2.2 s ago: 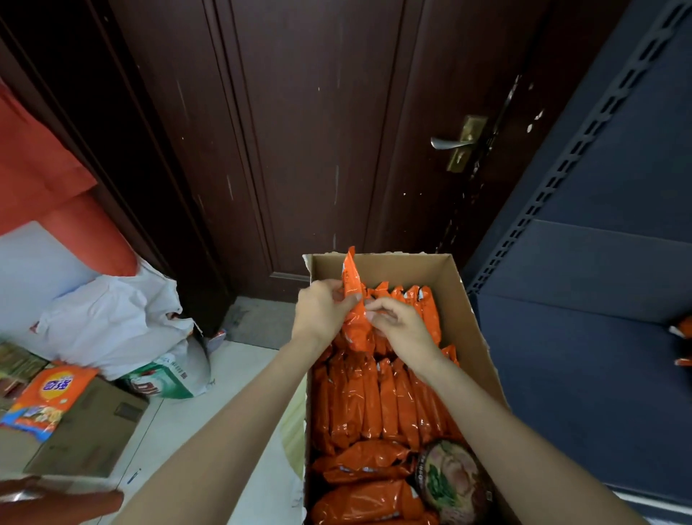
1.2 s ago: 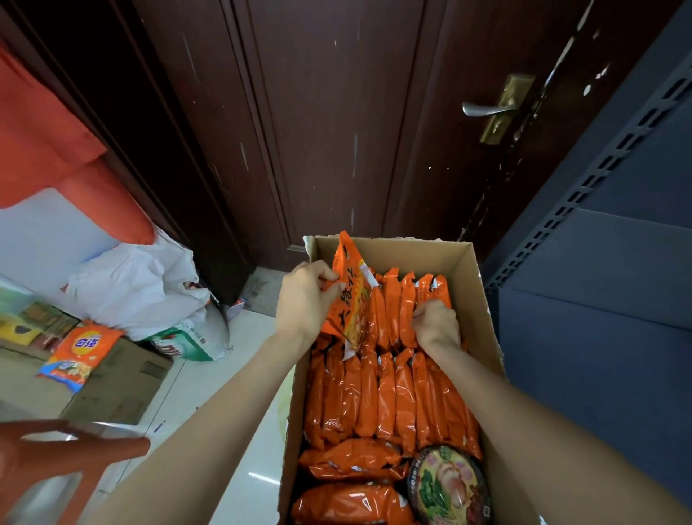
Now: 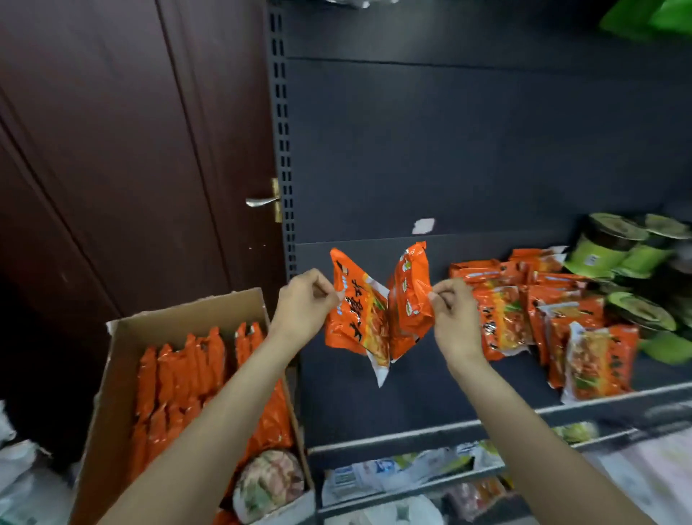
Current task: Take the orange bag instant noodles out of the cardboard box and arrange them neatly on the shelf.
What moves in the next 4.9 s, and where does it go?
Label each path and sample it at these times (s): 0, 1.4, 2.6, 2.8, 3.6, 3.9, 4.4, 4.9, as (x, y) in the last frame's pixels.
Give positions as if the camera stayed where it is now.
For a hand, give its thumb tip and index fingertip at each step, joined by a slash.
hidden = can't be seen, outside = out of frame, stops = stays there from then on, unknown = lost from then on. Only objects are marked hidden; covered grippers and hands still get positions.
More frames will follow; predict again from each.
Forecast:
orange instant noodle bag: (358, 314) (487, 325) hidden hidden hidden hidden (486, 309) (486, 309)
orange instant noodle bag: (410, 301) (536, 341) hidden hidden hidden hidden (520, 322) (520, 322)
orange instant noodle bag: hidden hidden (193, 364) (193, 364) (193, 361) (178, 349) (206, 292) (471, 325)
orange instant noodle bag: (192, 345) (192, 345) (192, 345) (192, 345) (203, 341) (190, 322) (212, 289) (530, 333)
left hand: (343, 292)/(332, 300) (495, 339)/(479, 319) (167, 354)/(176, 347) (175, 348)/(182, 341) (189, 357)/(188, 344) (169, 339)/(175, 326) (205, 285)/(211, 264) (455, 308)/(471, 288)
right hand: (432, 293)/(429, 294) (519, 359)/(516, 334) (218, 340)/(216, 331) (216, 342)/(217, 328) (219, 344)/(220, 344) (217, 323)/(218, 324) (269, 280)/(266, 287) (535, 322)/(541, 328)

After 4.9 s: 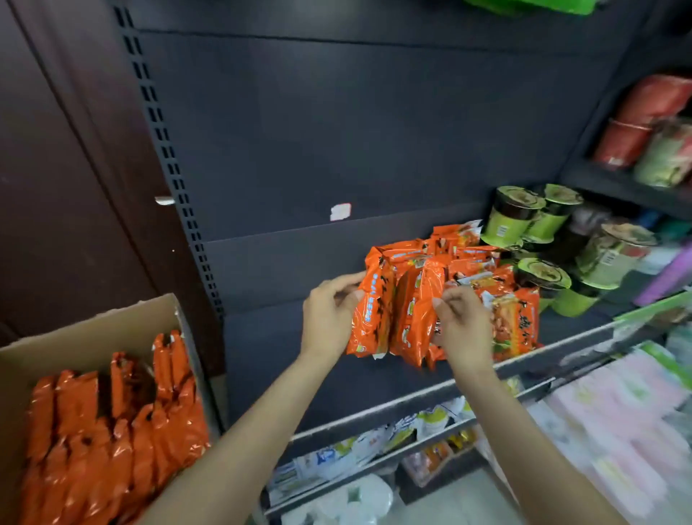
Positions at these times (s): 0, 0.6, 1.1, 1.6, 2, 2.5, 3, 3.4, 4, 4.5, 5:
orange instant noodle bag: (373, 308) (437, 333) (440, 336) (430, 337) (427, 333) (425, 340) (426, 340) (415, 322) stops
orange instant noodle bag: (418, 311) (501, 326) (471, 336) (462, 331) (458, 330) (454, 332) (452, 332) (458, 327) (448, 330) stops
left hand: (359, 293)/(371, 271) (419, 335)/(416, 325) (426, 343)/(425, 337) (420, 342)/(416, 342) (419, 344)/(420, 341) (425, 338)/(414, 324) (417, 318)/(416, 308) (408, 322)/(407, 302) (114, 388)/(120, 374) (73, 398)/(72, 386) (92, 398)/(81, 397)
right hand: (436, 297)/(439, 302) (504, 317)/(505, 321) (478, 329)/(478, 331) (452, 361)/(460, 334) (450, 356)/(469, 309) (447, 343)/(456, 290) (445, 349)/(447, 311) (427, 339)/(427, 304) (176, 375)/(168, 368) (110, 388)/(124, 371) (125, 386)/(130, 384)

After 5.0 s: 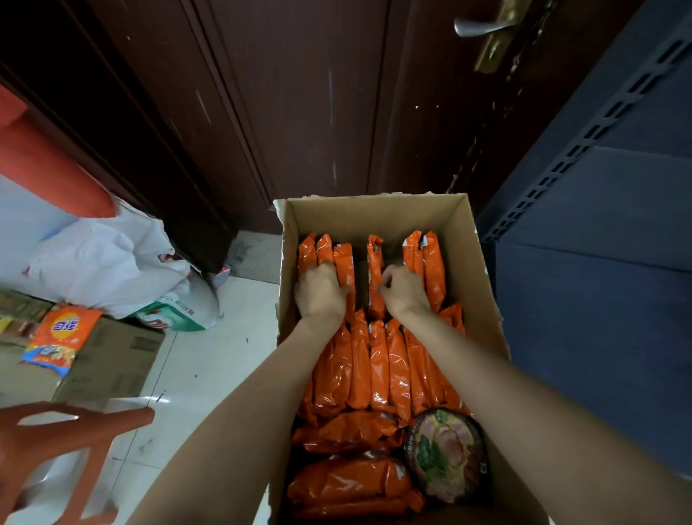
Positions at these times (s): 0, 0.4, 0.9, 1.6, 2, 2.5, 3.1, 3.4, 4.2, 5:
orange instant noodle bag: (345, 276) (357, 271) (410, 221) outside outside (676, 273) outside outside outside outside
orange instant noodle bag: (375, 275) (383, 268) (459, 218) outside outside outside outside outside (667, 248) (690, 230)
left hand: (349, 280)/(337, 272) (345, 264)/(349, 267) (397, 206)/(397, 214) outside outside (645, 261)/(661, 273) outside outside outside outside
right hand: (379, 281)/(379, 278) (387, 266)/(389, 267) (475, 225)/(483, 241) outside outside outside outside outside outside outside

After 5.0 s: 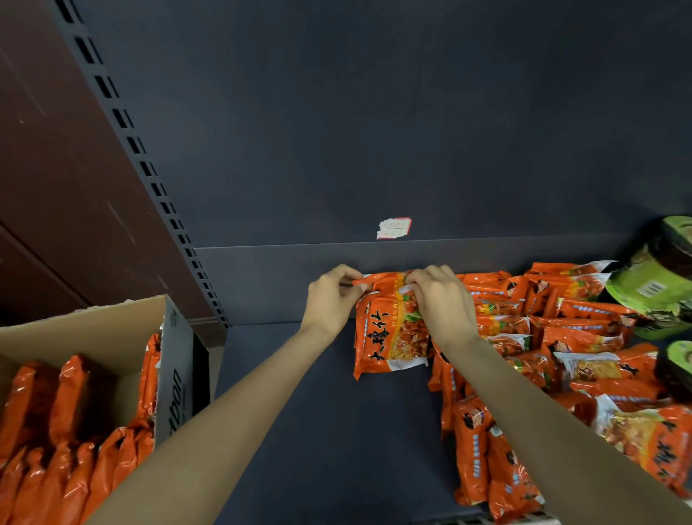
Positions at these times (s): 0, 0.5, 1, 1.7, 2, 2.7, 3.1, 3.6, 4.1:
orange instant noodle bag: (384, 283) (410, 282) stops
orange instant noodle bag: (70, 401) (70, 401) (70, 401) (70, 401) (46, 398) (41, 382) (49, 387) outside (169, 348)
orange instant noodle bag: (150, 377) (150, 377) (150, 377) (150, 377) (150, 377) (150, 377) (148, 374) (90, 354) (259, 356)
left hand: (365, 283)/(364, 278) (301, 294)/(301, 276) outside outside outside (4, 384)/(11, 387) (15, 379)/(20, 383) outside (103, 328)/(105, 335)
right hand: (421, 298)/(412, 285) (345, 299)/(336, 290) (75, 386)/(69, 372) (51, 410)/(66, 408) (42, 405)/(37, 414) (108, 385)/(125, 364) (132, 388)/(144, 379) (78, 346)/(68, 345) (262, 336)/(251, 340)

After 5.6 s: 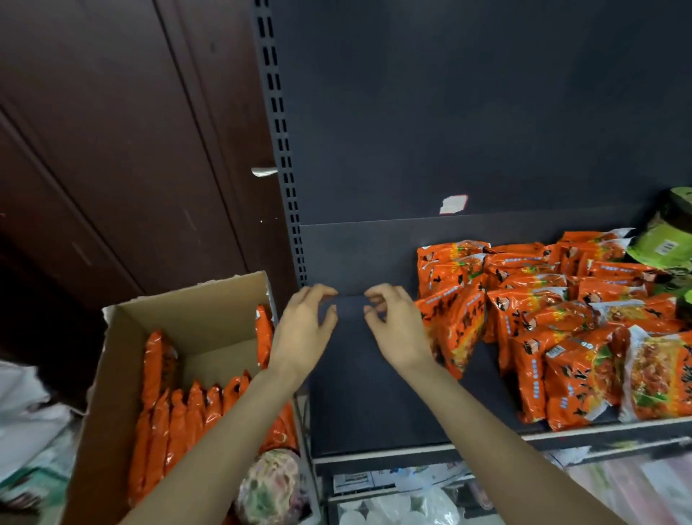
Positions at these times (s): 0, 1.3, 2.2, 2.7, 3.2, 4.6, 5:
orange instant noodle bag: (264, 336) (231, 325) (24, 355) (74, 368) (17, 292) (393, 325) (397, 310)
orange instant noodle bag: (156, 368) (156, 368) (156, 368) (157, 364) (135, 312) (460, 329) (463, 329)
left hand: (331, 305)/(336, 290) (217, 335)/(219, 313) outside (19, 386)/(35, 359) outside (375, 357)/(378, 326) (363, 348)/(368, 321)
right hand: (368, 305)/(365, 292) (257, 326)/(262, 294) (122, 370)/(139, 350) (157, 367)/(154, 376) (135, 296)/(131, 304) (452, 381)/(454, 338) (439, 344)/(454, 305)

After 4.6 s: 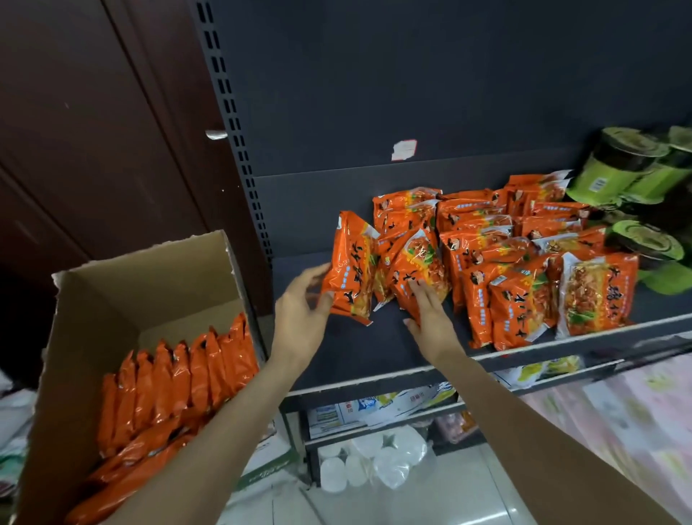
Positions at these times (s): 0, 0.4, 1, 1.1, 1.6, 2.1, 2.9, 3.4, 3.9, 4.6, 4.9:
orange instant noodle bag: (351, 267) (351, 248) (415, 297) (413, 307) (414, 320) (432, 316) (432, 316) (432, 316) (432, 316) hidden hidden
orange instant noodle bag: (417, 271) (417, 267) (419, 254) stops
orange instant noodle bag: hidden hidden hidden hidden hidden hidden (157, 386) (162, 385) (59, 342) (390, 341) (392, 357)
orange instant noodle bag: hidden hidden hidden hidden hidden hidden (218, 371) (193, 350) (156, 310) (465, 315) (437, 323)
left hand: (331, 291)/(332, 262) (315, 277)/(315, 247) (408, 305)/(403, 297) (409, 306)/(396, 293) (380, 290)/(376, 272) (142, 336)/(145, 318) (150, 355)/(146, 334) (143, 340)/(149, 340) (72, 273)/(81, 275) (362, 267)/(369, 272) (366, 285)/(375, 292)
right hand: (409, 316)/(410, 277) (391, 275)/(405, 240) (441, 306)/(447, 248) (440, 306)/(448, 255) (405, 292)/(406, 258) (202, 314)/(190, 302) (206, 337)/(202, 334) (196, 308)/(185, 307) (171, 260)/(163, 250) (496, 253)/(484, 247) (443, 291)/(443, 268)

